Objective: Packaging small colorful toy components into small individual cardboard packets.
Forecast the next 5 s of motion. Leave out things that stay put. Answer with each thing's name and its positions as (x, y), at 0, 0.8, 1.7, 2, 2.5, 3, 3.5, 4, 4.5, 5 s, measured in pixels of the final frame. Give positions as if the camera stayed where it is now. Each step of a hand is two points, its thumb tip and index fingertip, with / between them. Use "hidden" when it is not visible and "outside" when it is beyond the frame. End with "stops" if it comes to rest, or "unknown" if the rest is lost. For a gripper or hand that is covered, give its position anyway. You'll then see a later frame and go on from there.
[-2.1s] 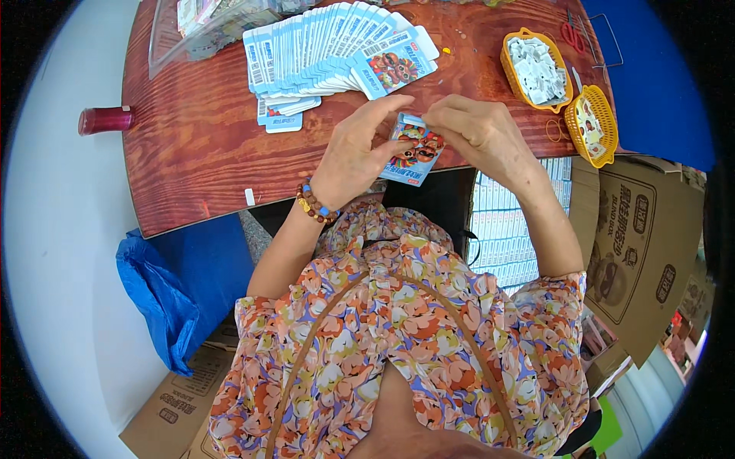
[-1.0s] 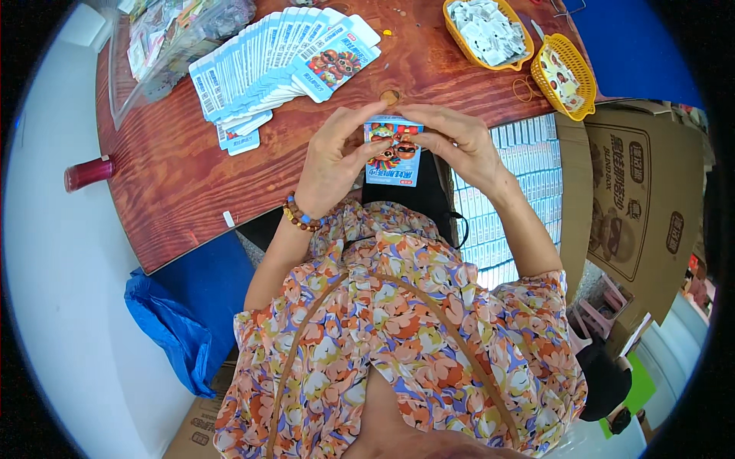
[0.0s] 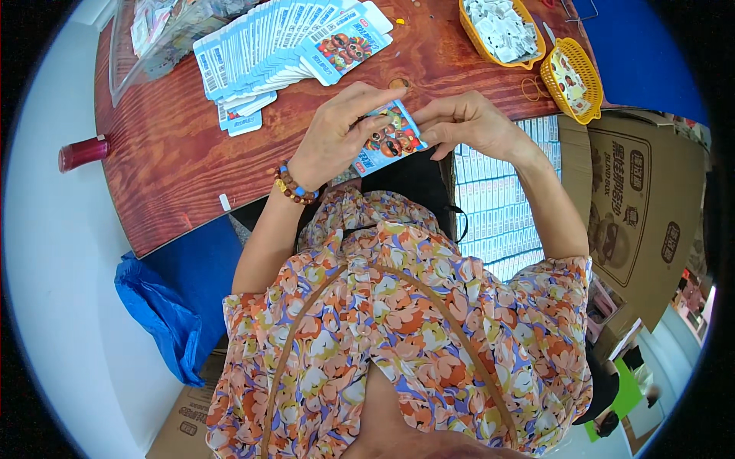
light blue cartoon-printed packet box: (387, 139) (370, 135) (378, 130) (449, 168) hidden hidden hidden hidden hidden hidden
light blue cartoon-printed packet box: (347, 46) (347, 46) (347, 46) (347, 46) (347, 46) (347, 46) (313, 42) (327, 95) (331, 89) (333, 85)
left hand: (385, 121)/(403, 90) (370, 118)/(380, 90) (368, 110)/(369, 82) (426, 154)/(433, 130) (400, 157)/(407, 126) (364, 57)/(339, 20) (317, 51)/(289, 19) (303, 79)/(301, 61) (332, 114)/(301, 67) (343, 101)/(311, 82)
right hand: (425, 132)/(407, 124) (401, 128)/(388, 122) (404, 117)/(397, 100) (463, 174)/(455, 160) (540, 126)/(542, 128) (549, 140)/(552, 142) (453, 98)/(451, 84) (360, 70)/(349, 65) (360, 64)/(356, 53) (351, 93)/(353, 53)

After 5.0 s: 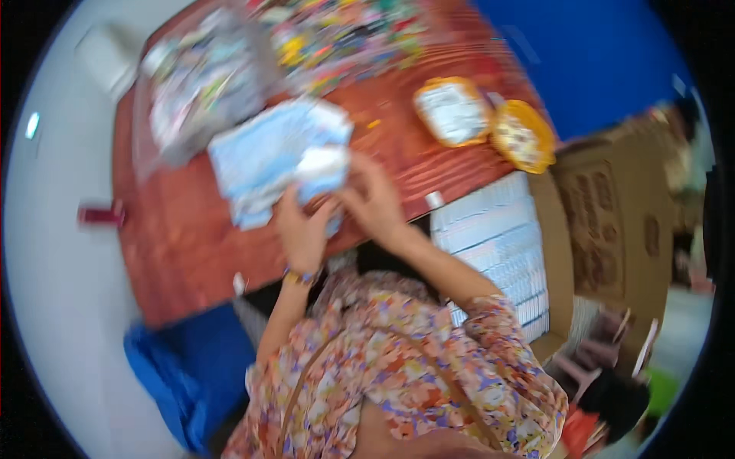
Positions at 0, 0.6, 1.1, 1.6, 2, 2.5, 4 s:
light blue cartoon-printed packet box: (322, 187) (294, 227) (301, 241) (301, 248) (296, 247) (309, 248) (300, 256)
left hand: (330, 199)/(304, 185) (301, 224)/(275, 197) (311, 231)/(292, 207) (311, 236)/(283, 211) (311, 233)/(289, 203) (318, 235)/(304, 211) (312, 238)/(286, 203)
right hand: (336, 192)/(333, 159) (317, 199)/(309, 188) (314, 189)/(310, 187) (316, 204)/(304, 203) (317, 214)/(301, 206) (327, 215)/(313, 209) (321, 230)/(297, 222)

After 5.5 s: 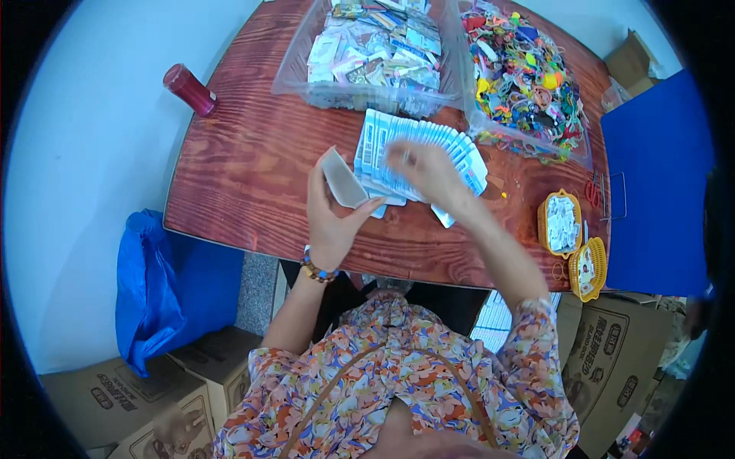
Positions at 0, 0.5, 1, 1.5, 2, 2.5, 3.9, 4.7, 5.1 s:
light blue cartoon-printed packet box: (345, 184) (355, 207) (368, 189) (409, 193) (417, 192) (419, 201) (422, 177) (478, 225) (482, 230)
purple picture card in clear sleeve: hidden hidden (438, 60) (448, 155) (424, 183) hidden hidden hidden hidden
left hand: (378, 202)/(332, 151) (376, 232)/(345, 185) (386, 214)/(354, 171) (422, 216)/(388, 170) (427, 214)/(397, 163) (419, 224)/(401, 175) (428, 202)/(405, 152) (471, 250)/(472, 199) (474, 256)/(478, 206)
right hand: (391, 159)/(388, 160) (407, 84)/(406, 73) (439, 43)/(441, 46) (475, 160)/(480, 152) (448, 191)/(449, 184) (483, 104)/(486, 98) (479, 93)/(482, 86) (556, 215)/(561, 209) (558, 219)/(558, 220)

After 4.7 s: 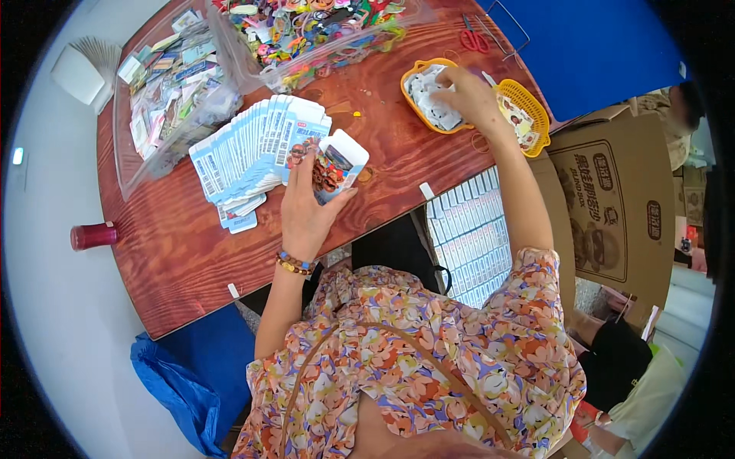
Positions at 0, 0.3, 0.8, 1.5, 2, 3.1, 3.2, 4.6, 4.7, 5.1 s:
light blue cartoon-printed packet box: (336, 165) (346, 166) (360, 167) (363, 167) (369, 167) (380, 157) (376, 158) (365, 158) (363, 156) (380, 156)
small white sachet: hidden hidden (449, 105) (449, 107) (452, 105) (384, 135) hidden hidden hidden hidden
small cream cartoon sticker: hidden hidden hidden hidden hidden hidden hidden (490, 93) (492, 91) (511, 103)
left hand: (350, 192)/(310, 148) (358, 194)/(323, 150) (370, 196)/(337, 147) (372, 196)/(342, 148) (376, 195)/(346, 147) (384, 185)/(358, 136) (385, 184)/(357, 136) (379, 179)/(358, 137) (377, 178)/(358, 135) (391, 186)/(369, 143)
right hand: (429, 89)/(432, 79) (438, 90)/(440, 91) (449, 105)/(449, 101) (451, 110)/(451, 109) (455, 109)/(453, 107) (391, 140)/(392, 134) (387, 143)/(382, 136) (497, 99)/(497, 100) (499, 98)/(500, 98) (513, 99)/(513, 95)

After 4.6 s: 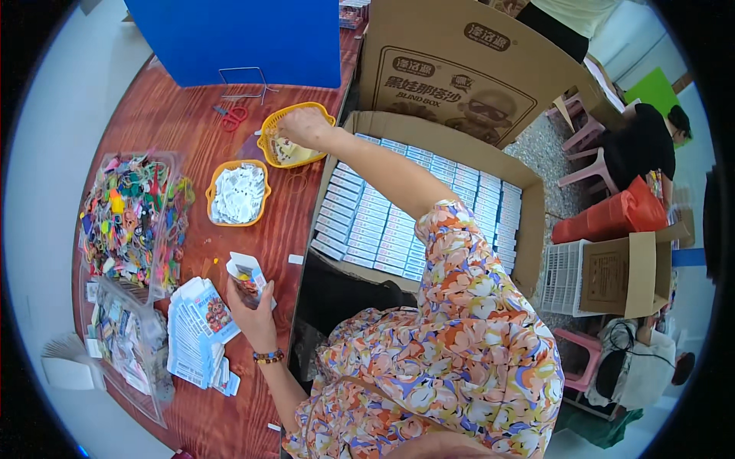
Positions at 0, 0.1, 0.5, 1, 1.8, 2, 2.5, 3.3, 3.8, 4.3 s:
light blue cartoon-printed packet box: (247, 281) (245, 281) (250, 272) (240, 290) (219, 316) (228, 327) (241, 350) (256, 347) (256, 345) (267, 338)
small cream cartoon sticker: (276, 138) (275, 135) (284, 131) (220, 279) hidden hidden hidden hidden hidden hidden
left hand: (267, 284)/(231, 273) (266, 284)/(230, 272) (275, 282)/(237, 271) (265, 297)/(217, 298) (243, 314)/(203, 326) (233, 333)/(206, 332) (238, 354)/(219, 347) (252, 349)/(231, 344) (252, 344)/(227, 338) (260, 339)/(245, 331)
right hand: (283, 136)/(286, 134) (284, 133)/(286, 130) (281, 129)/(281, 125) (219, 268)/(222, 267) (235, 323)/(217, 311) (233, 315)/(214, 310) (234, 330)/(222, 330) (237, 327)/(228, 332) (242, 331)/(228, 335) (263, 319)/(243, 324)

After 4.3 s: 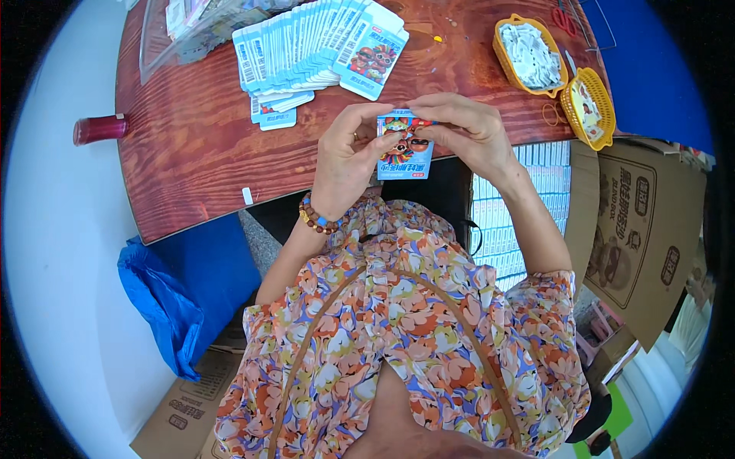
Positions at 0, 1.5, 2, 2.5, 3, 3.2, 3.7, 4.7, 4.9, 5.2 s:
light blue cartoon-printed packet box: (373, 57) (373, 57) (339, 69) (399, 137) (430, 154) (407, 129) (434, 155) (417, 147) stops
left hand: (397, 137)/(393, 111) (353, 91)/(335, 64) (332, 57)/(320, 44) (365, 104)/(369, 89) (415, 165)/(407, 104) (407, 150)/(387, 98) (413, 142)/(413, 122) (391, 134)/(389, 88) stops
right hand: (428, 133)/(413, 110) (554, 153)/(554, 158) (552, 160)/(561, 151) (440, 133)/(430, 115) (455, 151)/(453, 135) (457, 134)/(469, 109) (448, 146)/(457, 121) (430, 117)/(435, 110) (431, 119)/(440, 115) (429, 109)/(432, 104)

